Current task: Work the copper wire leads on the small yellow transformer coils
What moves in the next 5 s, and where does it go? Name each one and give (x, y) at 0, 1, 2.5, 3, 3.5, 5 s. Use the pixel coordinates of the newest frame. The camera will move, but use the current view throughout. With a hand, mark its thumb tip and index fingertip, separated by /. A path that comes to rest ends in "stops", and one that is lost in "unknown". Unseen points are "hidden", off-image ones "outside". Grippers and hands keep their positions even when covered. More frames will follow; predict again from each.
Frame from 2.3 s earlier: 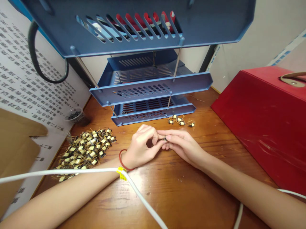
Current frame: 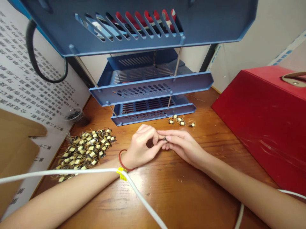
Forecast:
small yellow transformer coil with copper leads: (165, 139) (165, 139) (161, 133) (164, 136) (166, 136) (157, 129)
left hand: (165, 140)/(153, 147) (164, 141)/(154, 147) (159, 135)/(158, 134) (166, 139)/(160, 126) (168, 140)/(164, 141) (160, 132)/(155, 135)
right hand: (165, 138)/(157, 132) (165, 140)/(158, 133) (163, 138)/(165, 128) (165, 134)/(165, 134) (166, 131)/(168, 136) (168, 138)/(156, 130)

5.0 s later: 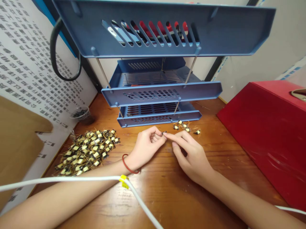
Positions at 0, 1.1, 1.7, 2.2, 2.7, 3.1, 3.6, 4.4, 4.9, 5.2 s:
small yellow transformer coil with copper leads: (164, 134) (166, 138) (165, 137) (164, 136) (164, 138) (165, 141) (168, 140) (169, 139) (170, 138) (170, 136)
left hand: (167, 137)/(161, 139) (169, 143)/(165, 145) (170, 139)/(163, 143) (169, 139)/(163, 142) (168, 141)/(162, 143) (169, 145)/(164, 147) (171, 144)/(166, 146) (171, 141)/(168, 145) (170, 137)/(168, 141) (168, 133)/(164, 134)
right hand: (175, 144)/(163, 135) (178, 145)/(168, 142) (180, 142)/(167, 138) (178, 144)/(166, 137) (178, 145)/(166, 139) (178, 145)/(169, 144) (179, 140)/(173, 141) (173, 140)/(165, 139) (170, 143)/(168, 138) (171, 141)/(171, 136)

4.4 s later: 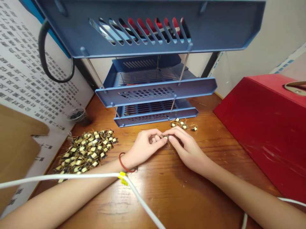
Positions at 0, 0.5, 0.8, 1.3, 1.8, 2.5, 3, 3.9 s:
left hand: (168, 139)/(166, 142) (167, 135)/(165, 139) (164, 132)/(161, 132) (165, 133)/(160, 141) (164, 131)/(161, 139) (170, 138)/(163, 144) (166, 133)/(163, 143) (166, 135)/(164, 134)
right hand: (169, 138)/(162, 138) (166, 141)/(164, 136) (168, 139)/(167, 134) (167, 139)/(167, 135) (168, 139)/(168, 135) (168, 138)/(169, 134) (167, 138)/(168, 135) (168, 137)/(169, 133)

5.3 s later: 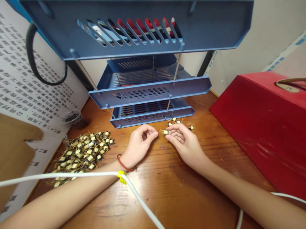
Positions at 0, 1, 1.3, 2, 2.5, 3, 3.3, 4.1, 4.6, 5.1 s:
small yellow transformer coil with copper leads: (165, 132) (162, 135) (160, 136) (160, 136) (160, 136) (161, 134) (163, 134) stops
left hand: (157, 132)/(156, 135) (165, 138)/(160, 132) (165, 139)/(159, 131) (164, 140)/(159, 132) (164, 140)/(159, 132) (160, 138)/(160, 128) (165, 141)/(166, 129) (165, 137)/(166, 141) (165, 138)/(167, 144) (166, 139)/(166, 143)
right hand: (166, 136)/(167, 131) (165, 138)/(165, 131) (163, 139)/(165, 132) (164, 140)/(165, 137) (165, 139)/(164, 143) (165, 137)/(165, 140) (166, 136)/(168, 140) stops

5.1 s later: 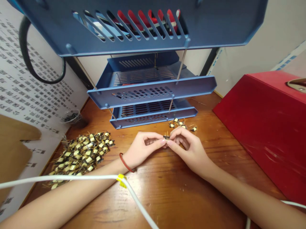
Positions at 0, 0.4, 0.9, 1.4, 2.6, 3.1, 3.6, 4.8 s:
left hand: (168, 141)/(168, 145) (168, 142)/(168, 139) (167, 142)/(165, 134) (167, 142)/(165, 134) (167, 142)/(165, 134) (166, 141)/(165, 133) (166, 140)/(164, 132) (166, 138)/(164, 128)
right hand: (167, 141)/(171, 142) (168, 140)/(171, 141) (167, 139)/(169, 142) (167, 140)/(167, 143) (168, 139)/(169, 145) (166, 142)/(168, 146) (169, 138)/(172, 142) (163, 153)/(164, 159)

